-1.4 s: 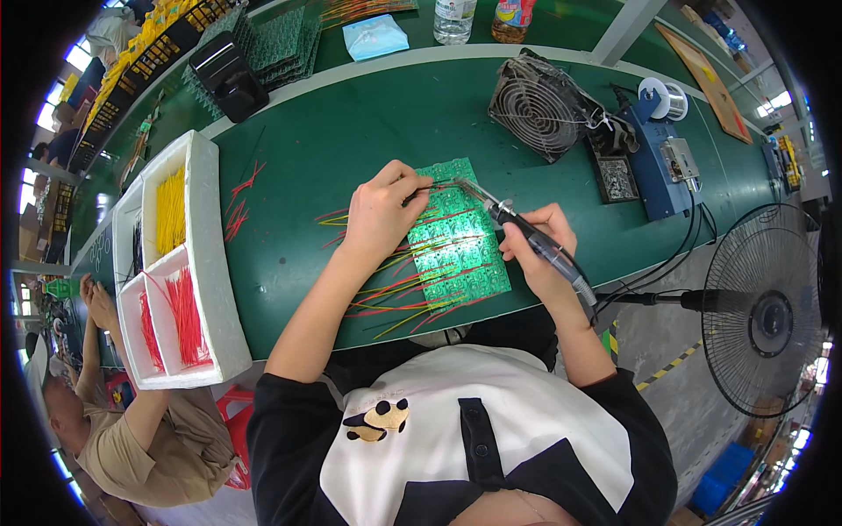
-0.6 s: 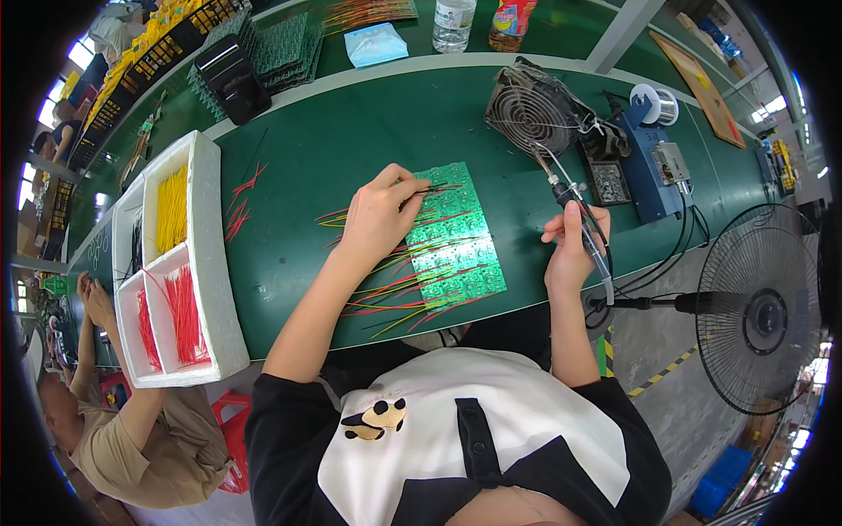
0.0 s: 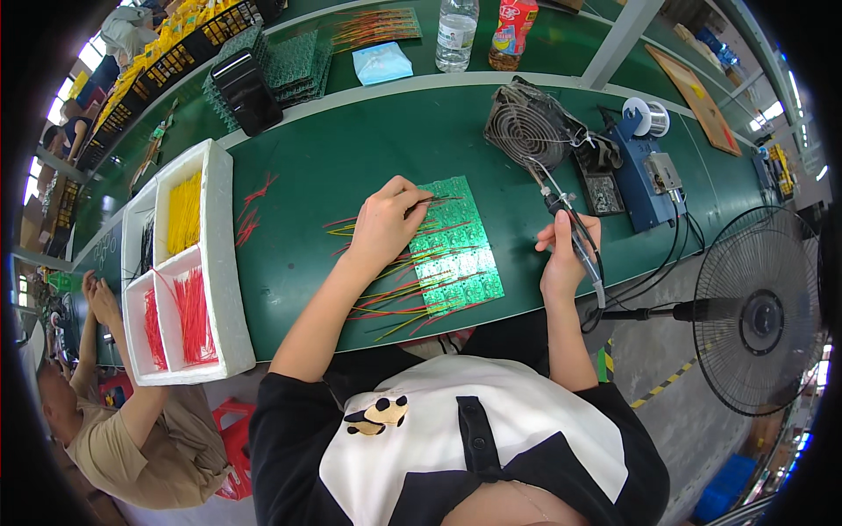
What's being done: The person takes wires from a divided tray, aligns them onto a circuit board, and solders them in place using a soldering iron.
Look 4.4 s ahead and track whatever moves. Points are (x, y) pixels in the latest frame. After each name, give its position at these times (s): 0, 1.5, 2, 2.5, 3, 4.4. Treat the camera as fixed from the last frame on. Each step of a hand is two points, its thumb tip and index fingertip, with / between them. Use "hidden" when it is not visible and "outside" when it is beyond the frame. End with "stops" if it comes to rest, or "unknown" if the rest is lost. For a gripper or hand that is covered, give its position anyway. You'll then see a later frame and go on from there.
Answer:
thin black wires: (434, 199) (422, 191) (421, 200) (420, 210) (422, 208) (390, 160)
left hand: (422, 204)/(426, 196) (414, 190)/(411, 192) (350, 146)/(359, 176) (416, 215)/(412, 208) (417, 213)/(413, 208) (394, 172)/(391, 168)

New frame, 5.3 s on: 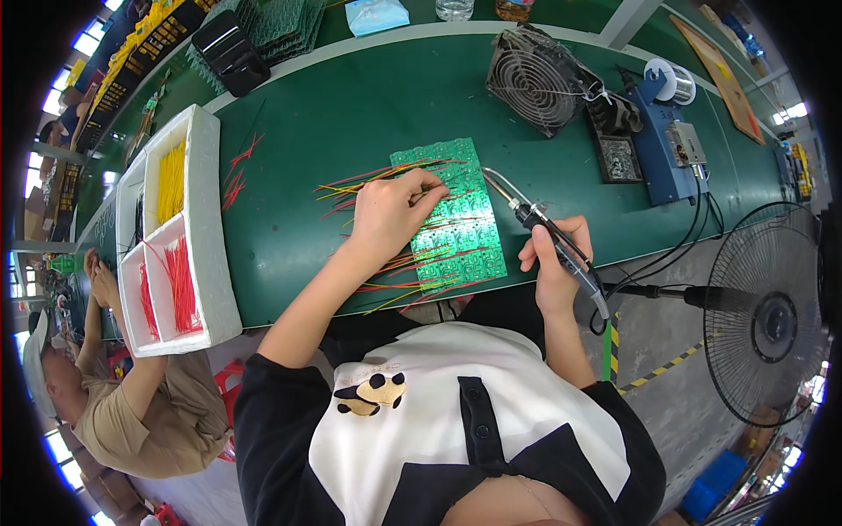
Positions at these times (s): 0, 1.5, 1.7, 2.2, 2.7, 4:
soldering iron: (545, 233) (527, 245) (526, 244) (524, 247) (587, 243) (545, 196)
thin black wires: (445, 192) (439, 190) (439, 190) (440, 191) (441, 191) (439, 141)
left hand: (440, 195)/(432, 187) (430, 194)/(430, 188) (430, 194)/(430, 188) (432, 196)/(432, 189) (432, 195)/(432, 189) (433, 155)/(427, 150)
right hand: (539, 228)/(549, 229) (519, 242)/(534, 245) (517, 242)/(532, 244) (515, 247)/(530, 249) (586, 242)/(595, 247) (530, 189)/(544, 191)

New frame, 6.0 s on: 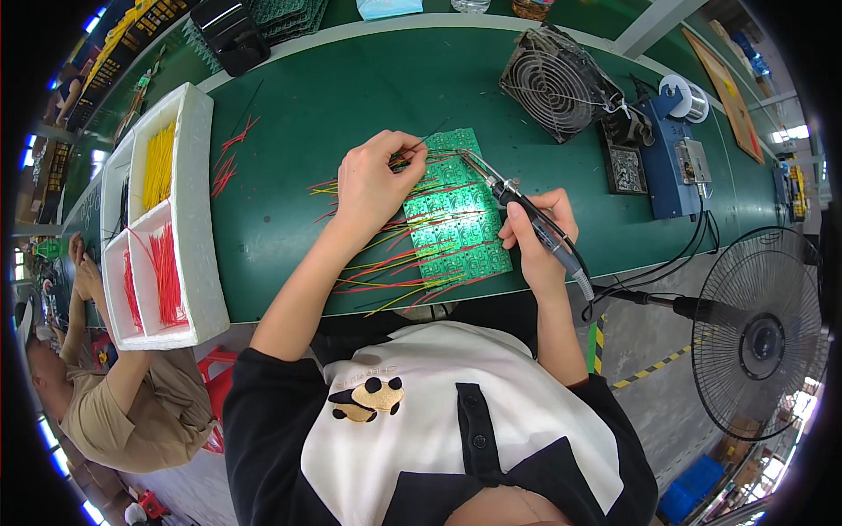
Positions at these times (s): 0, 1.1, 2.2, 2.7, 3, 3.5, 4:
soldering iron: hidden (572, 222) (553, 240) (546, 244) (545, 246) (537, 257) (569, 242)
green circuit board panel: (454, 210) (450, 207) (456, 190) stops
thin black wires: (424, 141) (430, 240) (445, 192) stops
left hand: (418, 156)/(415, 148) (423, 243)/(419, 237) (434, 199)/(431, 196) (434, 201)/(430, 198) unknown

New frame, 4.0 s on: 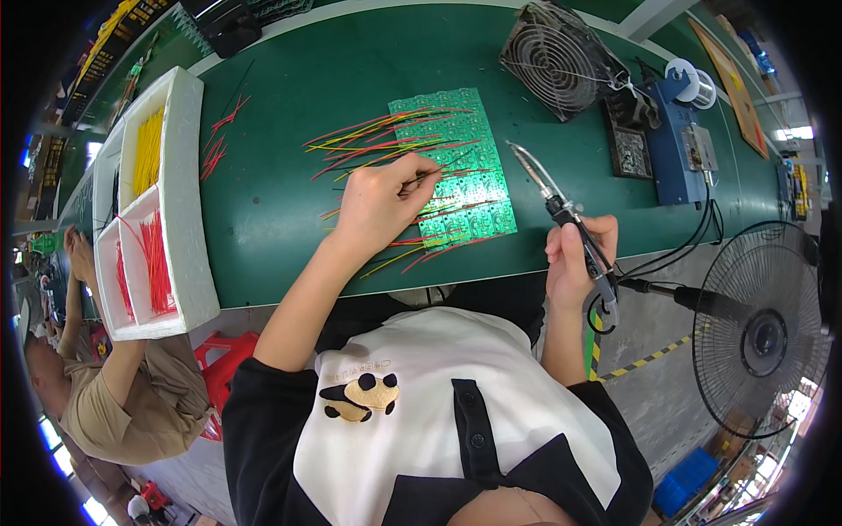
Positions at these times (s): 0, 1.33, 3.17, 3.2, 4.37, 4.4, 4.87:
soldering iron: (571, 225) (545, 228) (545, 228) (545, 228) (555, 221) (556, 221) (545, 224)
right hand: (567, 226)/(580, 225) (542, 228)/(557, 231) (542, 226)/(556, 229) (541, 227)/(555, 230) (554, 221)/(565, 224) (556, 220)/(567, 223) (541, 221)/(557, 225)

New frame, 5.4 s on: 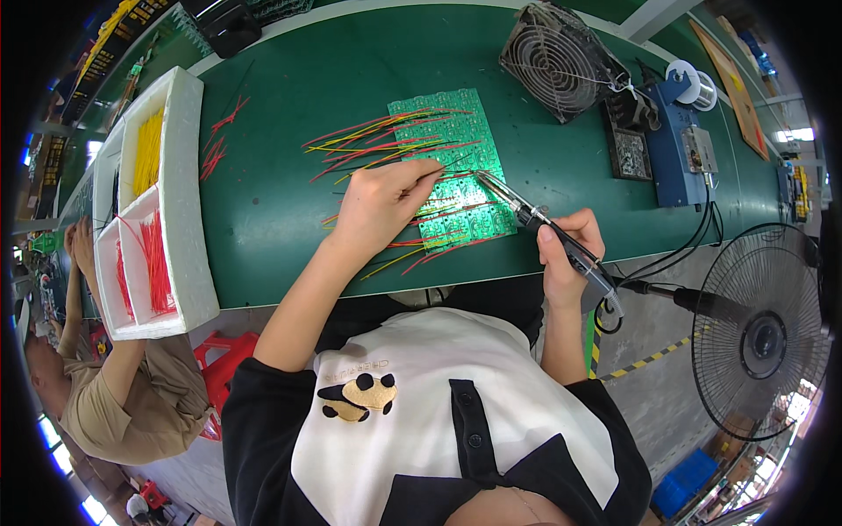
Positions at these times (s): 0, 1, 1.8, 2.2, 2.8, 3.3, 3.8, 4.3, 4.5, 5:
soldering iron: (545, 229) hidden (548, 229) (546, 227) (547, 227) (546, 227) (550, 226) (557, 224) stops

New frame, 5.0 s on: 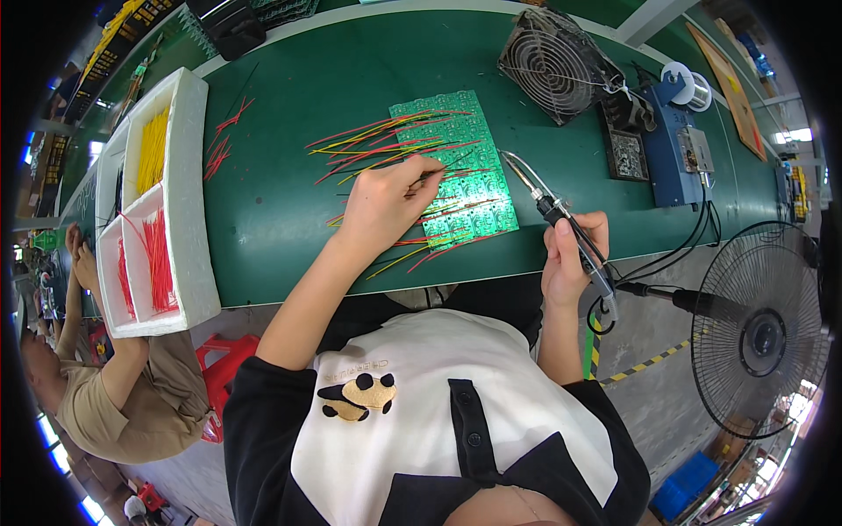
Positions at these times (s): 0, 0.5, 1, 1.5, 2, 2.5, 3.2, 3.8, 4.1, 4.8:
soldering iron: (559, 220) (562, 217) (566, 206) (572, 207) (564, 212) (544, 225) (530, 236) (524, 242) (534, 241) (583, 231)
green circuit board panel: (455, 170) (448, 158) (444, 140) stops
thin black wires: (445, 167) (436, 152) (416, 127) (408, 158) (425, 170) (426, 171) (428, 177) (427, 175) (426, 177) hidden
left hand: (437, 179)/(433, 170) (426, 162)/(423, 155) (403, 134)/(407, 128) (399, 164)/(398, 160) (414, 175)/(418, 168) (407, 181)/(418, 170) (405, 192)/(414, 179) (408, 189)/(414, 177) (407, 189)/(413, 178) (355, 215)/(367, 209)
right hand: (562, 222)/(572, 222) (563, 220)/(573, 220) (555, 210)/(564, 198) (564, 210)/(571, 208) (557, 216)/(566, 214) (542, 228)/(548, 223) (531, 240)/(539, 236) (524, 248)/(535, 243) (534, 249)/(546, 239) (577, 236)/(585, 232)

